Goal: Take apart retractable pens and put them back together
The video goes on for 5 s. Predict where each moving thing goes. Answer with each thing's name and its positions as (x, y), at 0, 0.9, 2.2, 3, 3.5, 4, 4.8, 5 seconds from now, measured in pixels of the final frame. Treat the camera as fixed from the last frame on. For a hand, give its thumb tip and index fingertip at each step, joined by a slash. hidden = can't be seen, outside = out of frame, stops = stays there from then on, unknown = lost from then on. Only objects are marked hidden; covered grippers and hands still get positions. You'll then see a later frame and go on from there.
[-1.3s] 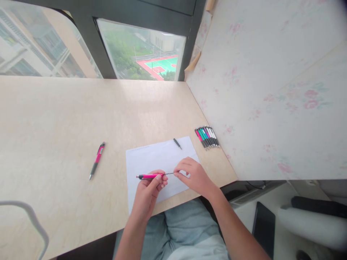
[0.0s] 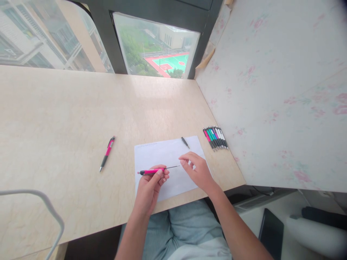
pink pen barrel: (152, 172) (148, 172) (159, 168) (158, 166) (153, 168) (154, 171) (155, 171) (157, 171)
thin ink refill: (172, 167) (184, 151) (180, 143) stops
left hand: (163, 170)/(164, 167) (159, 170)/(160, 167) (170, 169)/(166, 167) (167, 166)/(164, 165) (163, 167)/(161, 166) (164, 171)/(163, 170) stops
right hand: (182, 161)/(179, 162) (193, 158)/(192, 160) (171, 168)/(168, 167) (171, 165)/(168, 164) (175, 163)/(172, 161) (178, 145)/(175, 146) (179, 146)/(176, 144) (181, 156)/(176, 155)

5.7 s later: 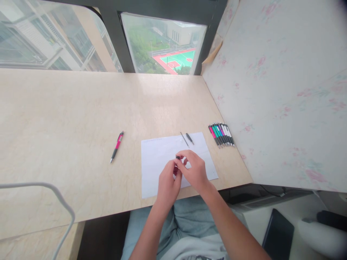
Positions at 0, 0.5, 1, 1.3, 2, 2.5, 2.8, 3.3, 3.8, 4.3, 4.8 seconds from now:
pink pen barrel: (177, 163) (174, 146) (174, 139) stops
left hand: (179, 169)/(182, 168) (174, 148)/(174, 145) (173, 142)/(171, 132) (174, 154)/(175, 157) (168, 169)/(170, 169) (168, 168)/(169, 169) (168, 168)/(170, 169) (168, 169)/(169, 169) (168, 169)/(170, 168) (168, 169)/(170, 168) (168, 170)/(169, 165)
right hand: (178, 160)/(175, 158) (194, 157)/(194, 147) (200, 159)/(197, 152) (201, 159)/(198, 158) (192, 162)/(191, 166) (192, 162)/(191, 166) (192, 162)/(190, 166) (192, 162)/(191, 166) (192, 162)/(191, 166) (192, 162)/(191, 165) (172, 146)/(177, 145)

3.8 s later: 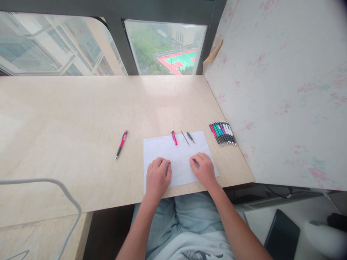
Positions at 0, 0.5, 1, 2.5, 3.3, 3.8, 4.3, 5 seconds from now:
pink pen barrel: (175, 138) (175, 138) (175, 138) (168, 158) (171, 159) (169, 158) (171, 159) (172, 159)
small white pen clicker piece: hidden hidden hidden hidden (182, 158) (177, 160) (175, 160) (173, 161)
left hand: (169, 166)/(170, 165) (169, 166)/(171, 165) (168, 167)/(169, 162) (166, 157)/(167, 157) (168, 158)/(169, 158) (164, 157)/(165, 155) (168, 158)/(169, 157) (167, 159)/(168, 157)
right hand: (192, 160)/(191, 163) (192, 159)/(191, 163) (173, 144)/(178, 143) (183, 144)/(181, 144) (184, 157)/(183, 156) (179, 162)/(178, 159) (177, 162)/(173, 162) (176, 163)/(173, 163)

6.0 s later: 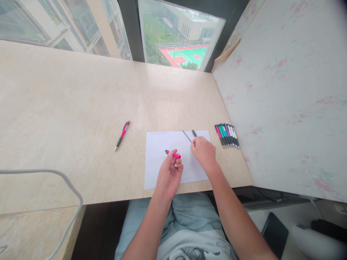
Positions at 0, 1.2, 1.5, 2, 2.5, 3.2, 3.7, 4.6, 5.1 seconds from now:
thin ink refill: (188, 136) (178, 158) (180, 158) (186, 155) (186, 151) (196, 163) (190, 158) (192, 158) (191, 162)
right hand: (195, 143)/(194, 145) (179, 162)/(178, 163) (183, 158)/(182, 161) (200, 156)/(196, 155) (192, 160)/(189, 158) (208, 169)/(207, 173) (199, 162)/(197, 164) (198, 160)/(198, 165) (195, 165)/(194, 165)

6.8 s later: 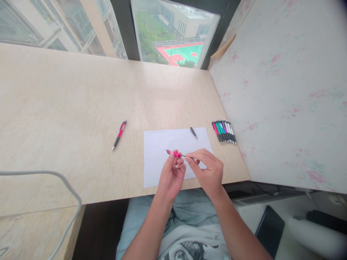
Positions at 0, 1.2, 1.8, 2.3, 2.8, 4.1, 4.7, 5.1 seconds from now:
pink pen barrel: (174, 154) (173, 153) (167, 152) stops
thin ink refill: (188, 157) (186, 158) (184, 149) stops
left hand: (174, 154)/(175, 151) (172, 154)/(174, 152) (168, 153)/(169, 150) stops
right hand: (188, 158)/(185, 159) (184, 158)/(182, 150) (193, 133)/(190, 132) (192, 133)/(191, 133) (194, 132)/(193, 134) (190, 149)/(191, 148) (194, 150)/(196, 148) (188, 151)/(189, 149)

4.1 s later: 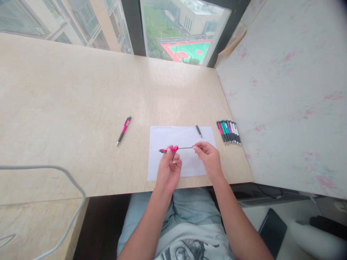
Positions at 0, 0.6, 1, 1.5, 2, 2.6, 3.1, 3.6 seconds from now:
black pen grip section: (199, 131) (199, 131) (199, 131) (199, 131) (199, 131) (199, 131) (198, 131) (208, 152)
small pen spring: (194, 147) (196, 147) (191, 148) (185, 148) (184, 149) stops
right hand: (194, 147)/(195, 146) (199, 148)/(201, 146) (192, 149)/(193, 148) (187, 150)/(188, 148) (187, 151)/(185, 150) (188, 150)/(186, 146) (200, 134)/(199, 134) (216, 154)/(214, 149)

